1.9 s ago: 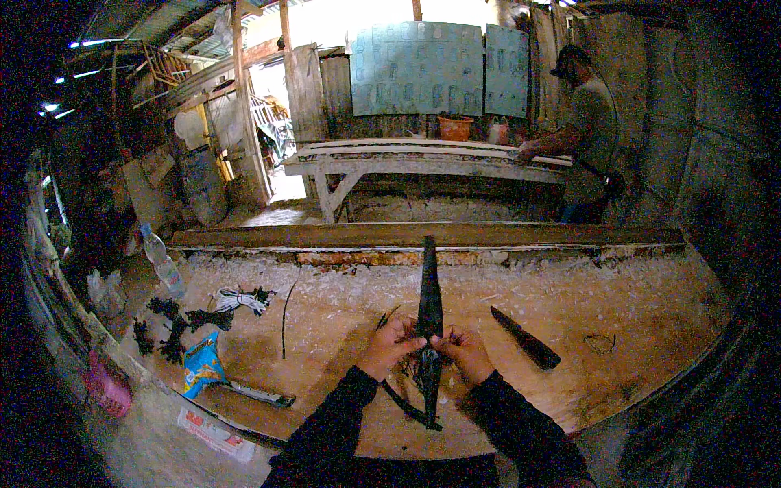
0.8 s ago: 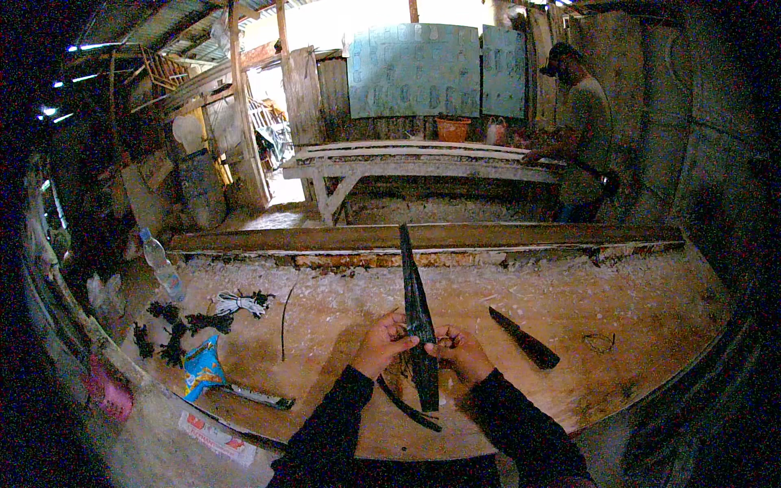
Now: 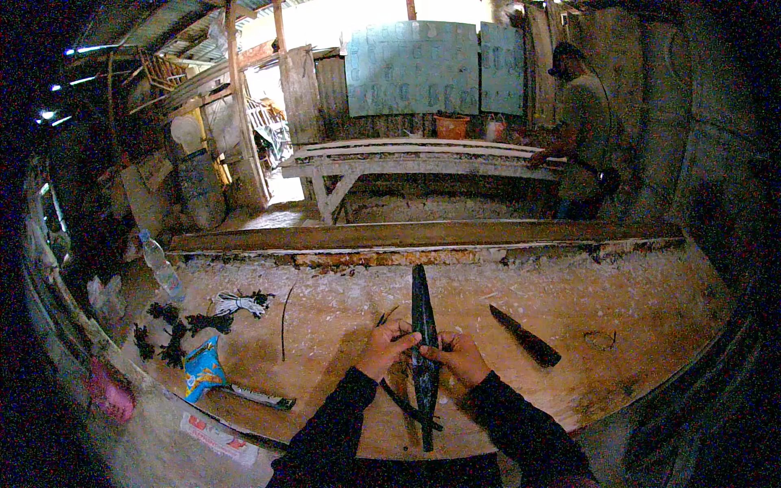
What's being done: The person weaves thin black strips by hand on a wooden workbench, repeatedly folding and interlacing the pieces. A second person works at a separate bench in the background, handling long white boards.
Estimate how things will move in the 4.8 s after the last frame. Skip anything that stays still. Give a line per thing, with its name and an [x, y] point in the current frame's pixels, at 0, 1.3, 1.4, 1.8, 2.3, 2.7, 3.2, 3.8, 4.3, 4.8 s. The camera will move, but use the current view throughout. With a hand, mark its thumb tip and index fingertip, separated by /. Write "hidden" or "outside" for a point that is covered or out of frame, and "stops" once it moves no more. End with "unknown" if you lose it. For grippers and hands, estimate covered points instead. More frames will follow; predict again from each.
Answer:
bundle of black strips: [423, 348] [424, 356] [421, 360] [419, 367] [419, 374] [412, 362] [417, 347] [421, 333] stops
right hand: [423, 352]/[424, 352] [432, 341]/[441, 349] [428, 345]/[435, 351] [428, 344]/[432, 346] [436, 337]/[443, 345] [427, 343]/[435, 348] [428, 346]/[432, 351] [431, 340]/[439, 350] stops

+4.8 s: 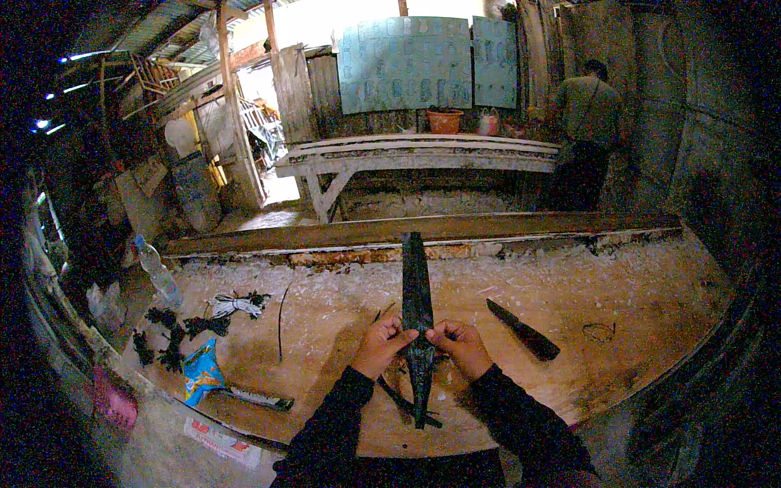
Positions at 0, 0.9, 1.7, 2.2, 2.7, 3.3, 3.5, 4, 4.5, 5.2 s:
bundle of black strips: [419, 325] [419, 330] [420, 331] [416, 336] [412, 330] [341, 338] [243, 311] [418, 320] [429, 335] [435, 345]
thin black strip: hidden hidden hidden hidden hidden [399, 315] [462, 329] [459, 343] hidden hidden
left hand: [415, 332]/[411, 332] [424, 343]/[423, 340] [421, 345]/[423, 338] [420, 348]/[421, 340] [415, 341]/[421, 339] [308, 304]/[311, 298] [230, 297]/[235, 297] [421, 316]/[426, 323] [435, 342]/[431, 330] [438, 347]/[438, 339]
right hand: [429, 334]/[433, 343] [433, 341]/[435, 341] [428, 346]/[435, 346] [426, 350]/[435, 345] [427, 345]/[428, 349] [444, 342]/[448, 351] [472, 351]/[477, 362] [460, 340]/[464, 346] [437, 347]/[438, 348] [449, 342]/[447, 346]

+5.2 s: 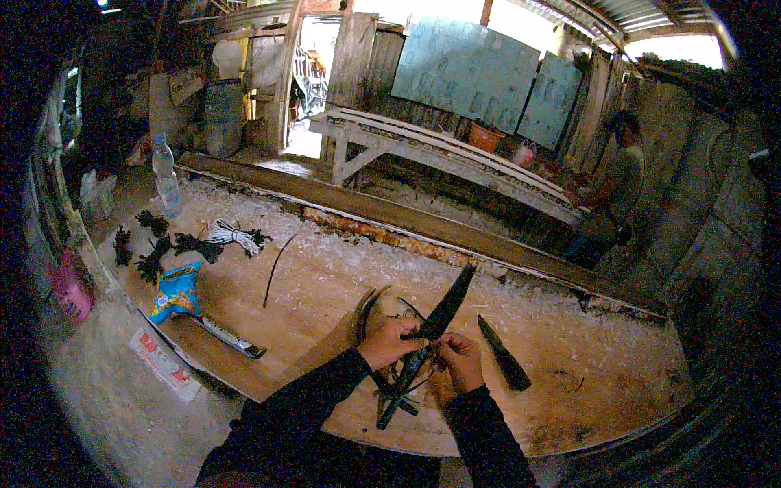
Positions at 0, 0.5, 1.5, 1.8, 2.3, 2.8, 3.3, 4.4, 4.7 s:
bundle of black strips: [423, 342] [421, 343] [427, 346] [427, 337] [418, 333] [334, 281] [325, 280] [425, 345] [427, 340]
thin black strip: hidden hidden hidden hidden hidden [463, 340] [470, 347] [442, 389] [442, 389]
left hand: [426, 345]/[427, 336] [427, 344]/[424, 338] [428, 349]/[428, 346] [427, 341]/[428, 344] [399, 309]/[406, 307] [309, 255]/[315, 258] [316, 257]/[317, 264] [425, 348]/[416, 352] [424, 349]/[418, 351]
right hand: [437, 343]/[435, 346] [436, 347]/[436, 348] [433, 352]/[435, 346] [435, 348]/[435, 346] [440, 348]/[440, 351] [461, 342]/[463, 348] [474, 336]/[473, 342] [427, 357]/[428, 361] [433, 354]/[431, 354]

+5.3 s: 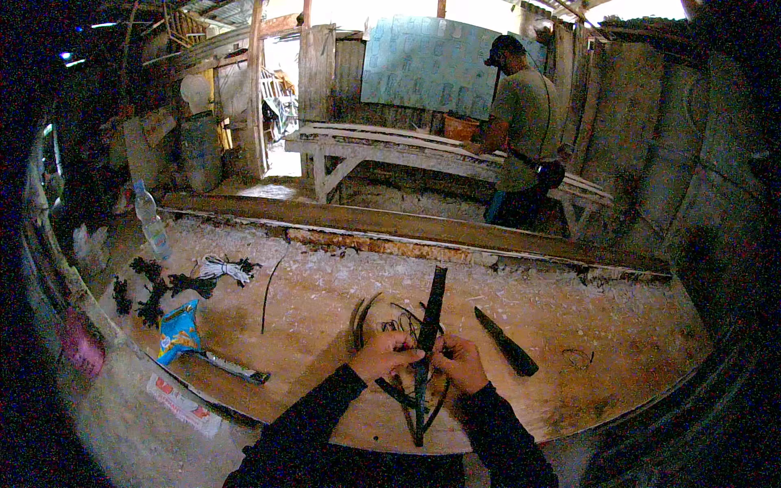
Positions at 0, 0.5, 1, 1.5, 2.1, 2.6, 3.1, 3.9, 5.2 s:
bundle of black strips: [426, 346] [427, 341] [425, 347] [427, 346] [332, 292] [310, 294] [405, 327] [424, 347] [421, 357]
thin black strip: hidden hidden hidden hidden [449, 337] [468, 339] [456, 340] [458, 326] [458, 326]
left hand: [422, 354]/[416, 355] [422, 354]/[418, 353] [423, 354]/[421, 351] [425, 355]/[425, 353] [308, 283]/[312, 289] [302, 281]/[305, 291] [404, 329]/[403, 331] [420, 350]/[416, 350] [418, 359]/[421, 350]
right hand: [431, 355]/[434, 356] [433, 353]/[435, 356] [431, 355]/[435, 355] [431, 356]/[433, 354] [460, 337]/[462, 339] [470, 326]/[468, 334] [453, 332]/[460, 338] [427, 356]/[431, 356] [425, 366]/[432, 364]

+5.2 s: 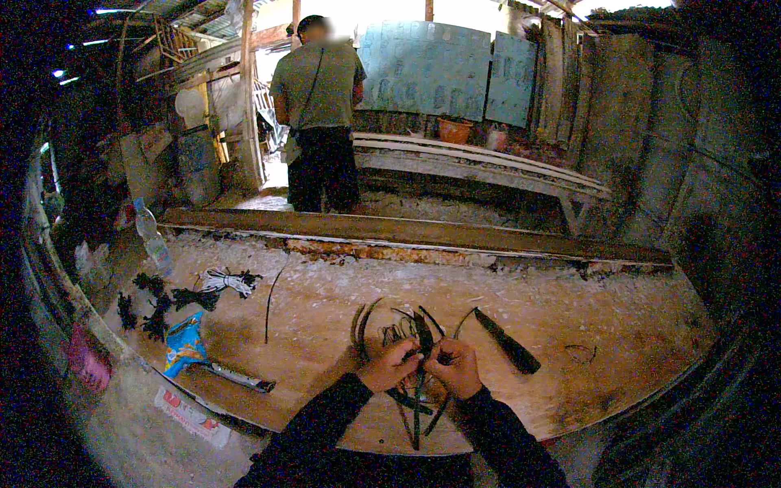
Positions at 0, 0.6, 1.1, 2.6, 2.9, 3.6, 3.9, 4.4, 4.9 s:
bundle of black strips: [423, 356] [425, 343] [410, 342] [412, 340] [419, 340] [406, 332] [408, 314] [437, 306] [432, 306]
thin black strip: hidden hidden [423, 329] [444, 317] stops
left hand: [421, 359]/[423, 350] [419, 349]/[424, 348] [406, 335]/[414, 336] [400, 339]/[401, 332] [394, 338]/[392, 333] [354, 305]/[356, 298] [361, 304]/[365, 300] [376, 325]/[375, 322] [413, 341]/[409, 337]
right hand: [427, 365]/[434, 362] [429, 353]/[430, 354] [435, 350]/[437, 349] [490, 314]/[464, 309] [494, 315]/[457, 323] [441, 347]/[441, 348] [470, 332]/[467, 330] [505, 316]/[502, 295] [443, 336]/[445, 334]

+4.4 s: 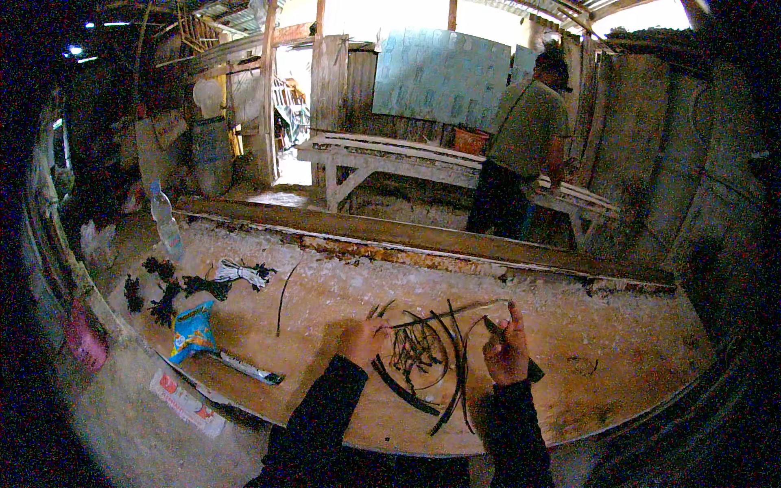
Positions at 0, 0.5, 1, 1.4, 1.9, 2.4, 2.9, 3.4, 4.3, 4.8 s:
bundle of black strips: [449, 314] [445, 313] [429, 318] [424, 321] [416, 324] [414, 323] [418, 323] [411, 322] [420, 320] [428, 320]
left hand: [387, 329]/[386, 326] [424, 346]/[420, 342] [428, 353]/[428, 347] [430, 355]/[431, 347] [426, 344]/[424, 350] [423, 340]/[422, 347] [427, 343]/[421, 351] [426, 342]/[427, 345] [429, 347]/[424, 348] [432, 351]/[425, 349]
right hand: [514, 326]/[513, 306] [454, 343]/[456, 341] [439, 355]/[441, 351] [439, 355]/[442, 352] [438, 355]/[439, 350] [436, 362]/[432, 348] [435, 357]/[437, 352] [438, 351]/[436, 347] [434, 352]/[428, 352] [438, 348]/[440, 351]

